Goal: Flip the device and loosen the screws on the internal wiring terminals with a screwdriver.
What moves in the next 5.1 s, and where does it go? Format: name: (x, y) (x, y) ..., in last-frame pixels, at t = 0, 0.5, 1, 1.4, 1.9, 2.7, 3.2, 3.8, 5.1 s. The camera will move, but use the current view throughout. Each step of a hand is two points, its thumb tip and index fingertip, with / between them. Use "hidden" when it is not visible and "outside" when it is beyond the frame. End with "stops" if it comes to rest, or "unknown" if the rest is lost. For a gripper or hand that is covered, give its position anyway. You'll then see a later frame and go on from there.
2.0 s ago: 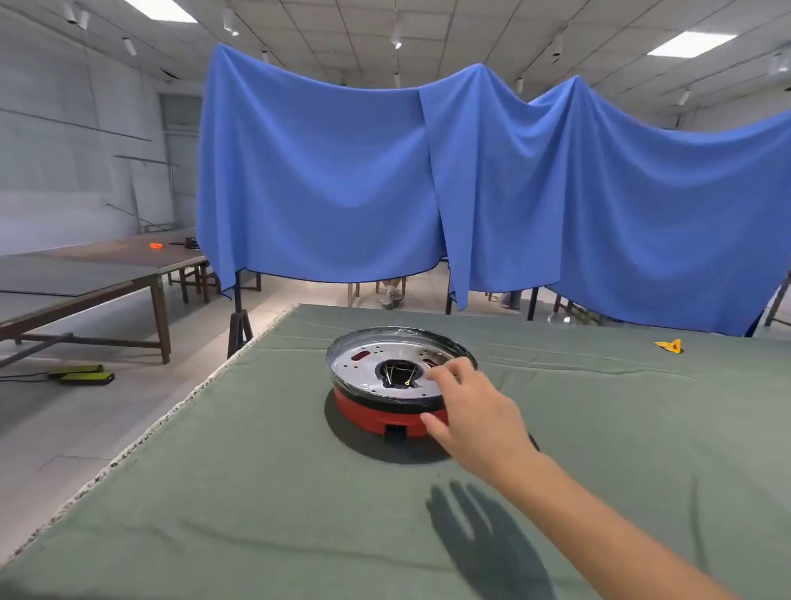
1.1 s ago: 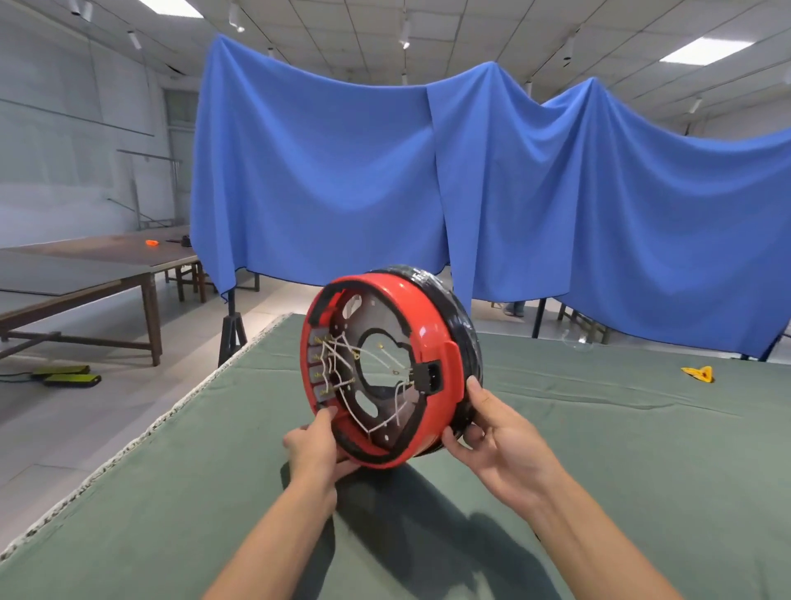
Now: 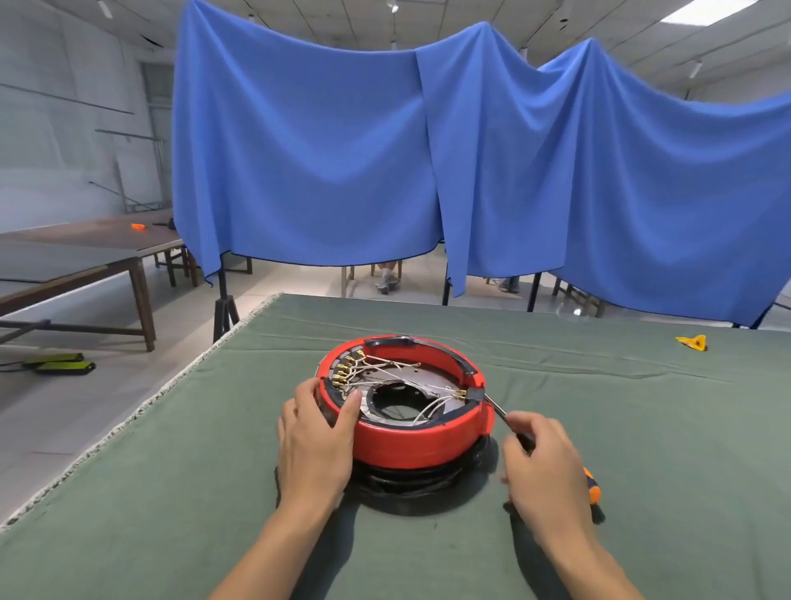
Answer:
round red and black appliance base: (404, 414) (424, 417) (441, 479) (405, 473) (388, 457) (388, 459) (381, 470) (388, 472) (391, 467)
black and orange screwdriver: (544, 455) (549, 418) (558, 406) (525, 413) (487, 313) (482, 291) (497, 272) (474, 267) (462, 274)
left hand: (353, 389)/(324, 378) (358, 391)/(365, 375) (385, 379)/(402, 364) (351, 394)/(362, 379) (396, 364)/(397, 359) (390, 367)/(397, 354) (383, 379)/(400, 359) (399, 370)/(408, 356) (385, 372)/(408, 352)
right hand: (511, 435)/(503, 417) (554, 439)/(560, 427) (536, 412)/(541, 440) (509, 416)/(509, 448) (493, 325)/(477, 314) (483, 277)/(478, 302) (489, 255)/(484, 264) (468, 242)/(483, 265) (461, 243)/(472, 250)

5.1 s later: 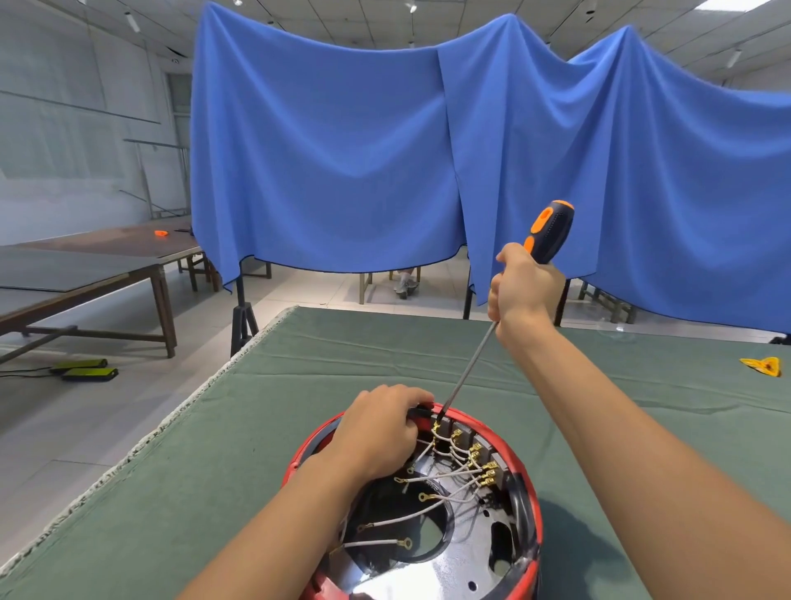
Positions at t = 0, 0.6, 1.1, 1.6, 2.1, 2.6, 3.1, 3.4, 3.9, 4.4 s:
black and orange screwdriver: (507, 303) (498, 307) (479, 293) (498, 302) (476, 332) (494, 320) (480, 326) (468, 316) (504, 300) (514, 317)
left hand: (408, 411)/(435, 386) (409, 409)/(436, 388) (405, 400)/(418, 388) (404, 400)/(418, 391) (407, 403)/(423, 392) (413, 393)/(420, 398) (410, 393)/(420, 394) (411, 392)/(417, 394) (411, 393)/(417, 398) (412, 396)/(417, 390)
right hand: (499, 260)/(514, 269) (467, 276)/(494, 300) (458, 248)/(476, 262) (489, 258)/(505, 265) (440, 307)/(463, 340) (454, 299)/(482, 329) (438, 307)/(465, 337) (430, 300)/(457, 327) (489, 259)/(514, 271) (507, 277)/(526, 284)

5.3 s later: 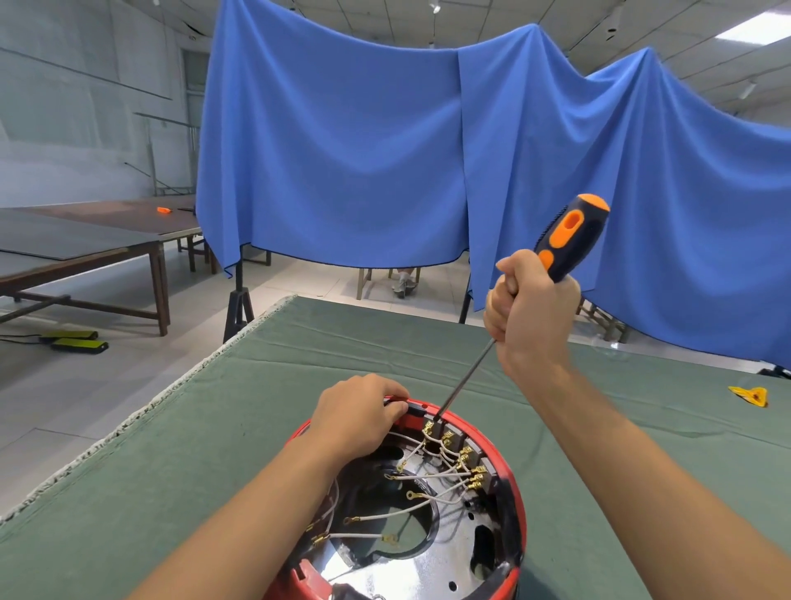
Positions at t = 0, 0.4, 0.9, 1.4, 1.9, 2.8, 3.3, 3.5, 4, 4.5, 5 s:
black and orange screwdriver: (519, 304) (495, 301) (477, 307) (520, 318) (518, 339) (500, 306) (523, 342) (521, 349) (531, 356) (545, 338) (554, 325)
left hand: (406, 394)/(410, 388) (407, 393)/(411, 387) (405, 395)/(410, 390) (406, 394)/(411, 389) (407, 392)/(413, 387) (406, 392)/(412, 388) (406, 392)/(414, 389) (404, 393)/(412, 389) (405, 394)/(413, 390) (397, 391)/(409, 383) (427, 415)/(447, 400)
right hand: (496, 265)/(526, 289) (465, 271)/(495, 294) (443, 286)/(465, 314) (514, 275)/(541, 293) (518, 304)/(538, 310) (478, 268)/(507, 290) (525, 307)/(546, 313) (524, 314)/(546, 321) (538, 323)/(559, 331) (546, 292)/(568, 312) (539, 279)/(568, 307)

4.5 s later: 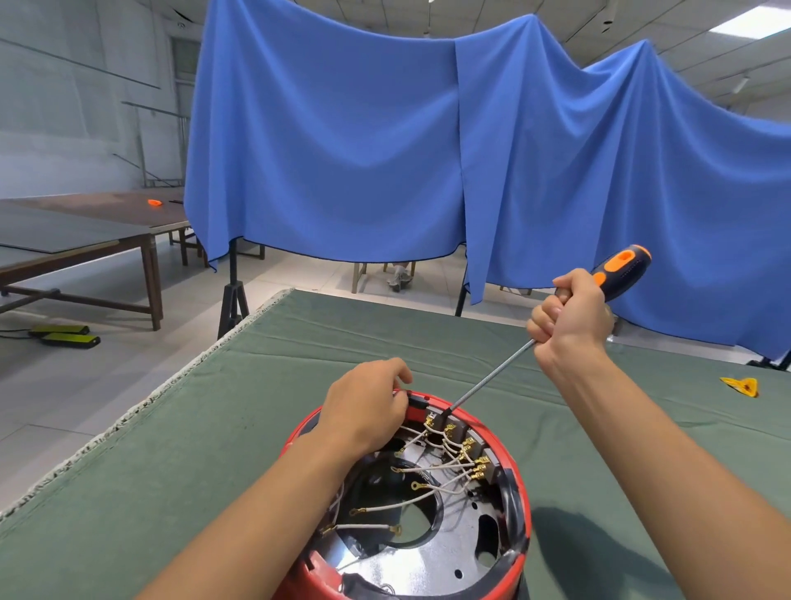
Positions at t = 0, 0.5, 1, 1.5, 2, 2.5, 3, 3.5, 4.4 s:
round red and black appliance base: (405, 501) (401, 507) (417, 502) (419, 498) stops
black and orange screwdriver: (548, 330) (559, 317) (548, 305) (539, 309) (517, 296) (507, 294) (510, 318) (532, 312) (518, 330)
left hand: (400, 384)/(410, 376) (429, 408)/(449, 393) (412, 401)/(432, 381) (417, 393)/(428, 375) (419, 394)/(428, 376) (418, 396)/(428, 374) (414, 388)/(429, 374) stops
right hand: (548, 285)/(571, 305) (544, 271)/(572, 300) (527, 265)/(551, 296) (521, 270)/(543, 299) (497, 261)/(506, 286) (506, 256)/(514, 274) (518, 278)/(518, 289) (537, 273)/(541, 286) (526, 295)/(527, 303)

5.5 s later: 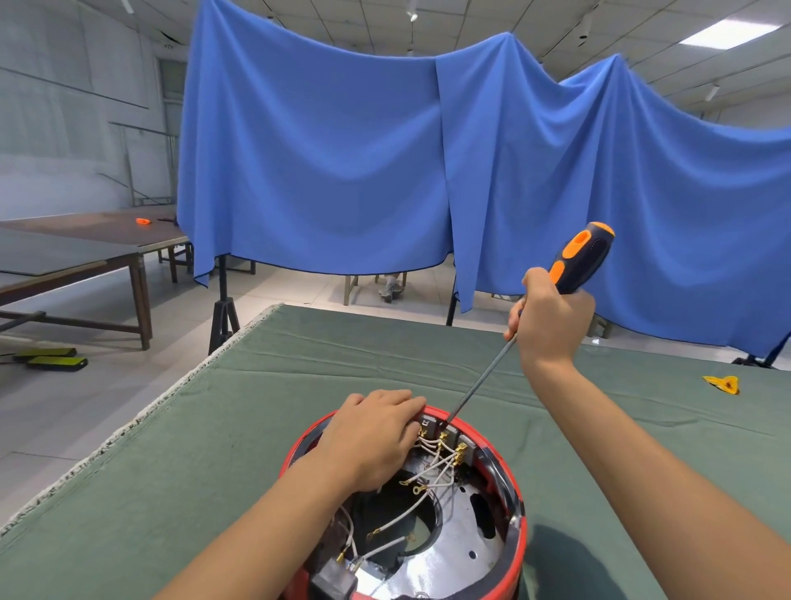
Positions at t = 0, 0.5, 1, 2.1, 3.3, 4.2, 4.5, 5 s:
black and orange screwdriver: (526, 322) (533, 317) (524, 318) (537, 324) (488, 318) (530, 347) (538, 329) (530, 354)
left hand: (418, 414)/(428, 388) (411, 412)/(430, 386) (411, 411)/(429, 386) (407, 411)/(429, 386) (406, 414)/(428, 385) (403, 410)/(428, 386) stops
right hand: (525, 282)/(538, 300) (522, 280)/(541, 303) (523, 278)/(535, 294) (530, 284)/(545, 308) (461, 292)/(489, 317) (537, 311)/(539, 323) (540, 289)/(551, 307) (538, 321)/(540, 328)

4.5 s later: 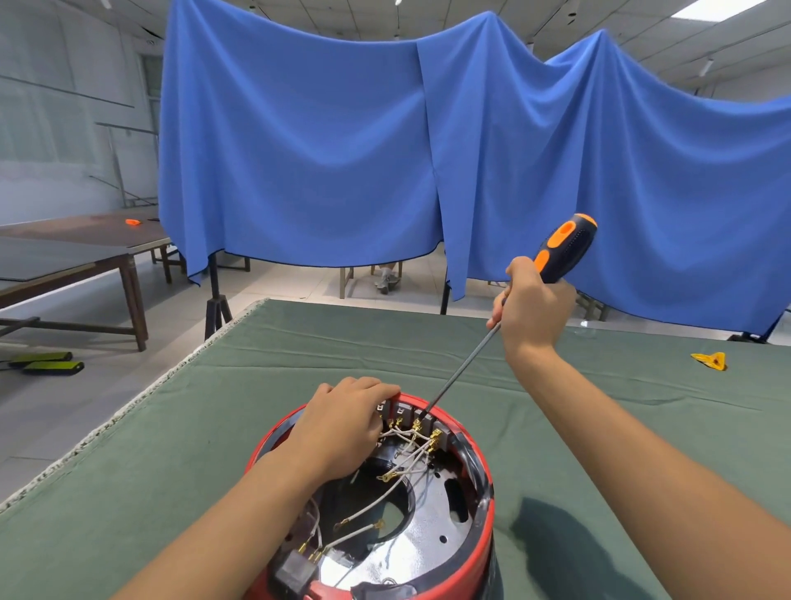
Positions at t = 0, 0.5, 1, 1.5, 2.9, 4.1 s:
black and orange screwdriver: (508, 312) (506, 338) (514, 334) (524, 312) (445, 303) (501, 321)
left hand: (378, 400)/(403, 373) (374, 397)/(404, 371) (377, 398)/(406, 375) (380, 396)/(385, 390) (400, 390)/(405, 397) (392, 392)/(407, 388)
right hand: (510, 271)/(520, 288) (513, 304)/(515, 311) (520, 295)/(525, 306) (532, 270)/(532, 289) (421, 274)/(450, 291) (495, 273)/(508, 287)

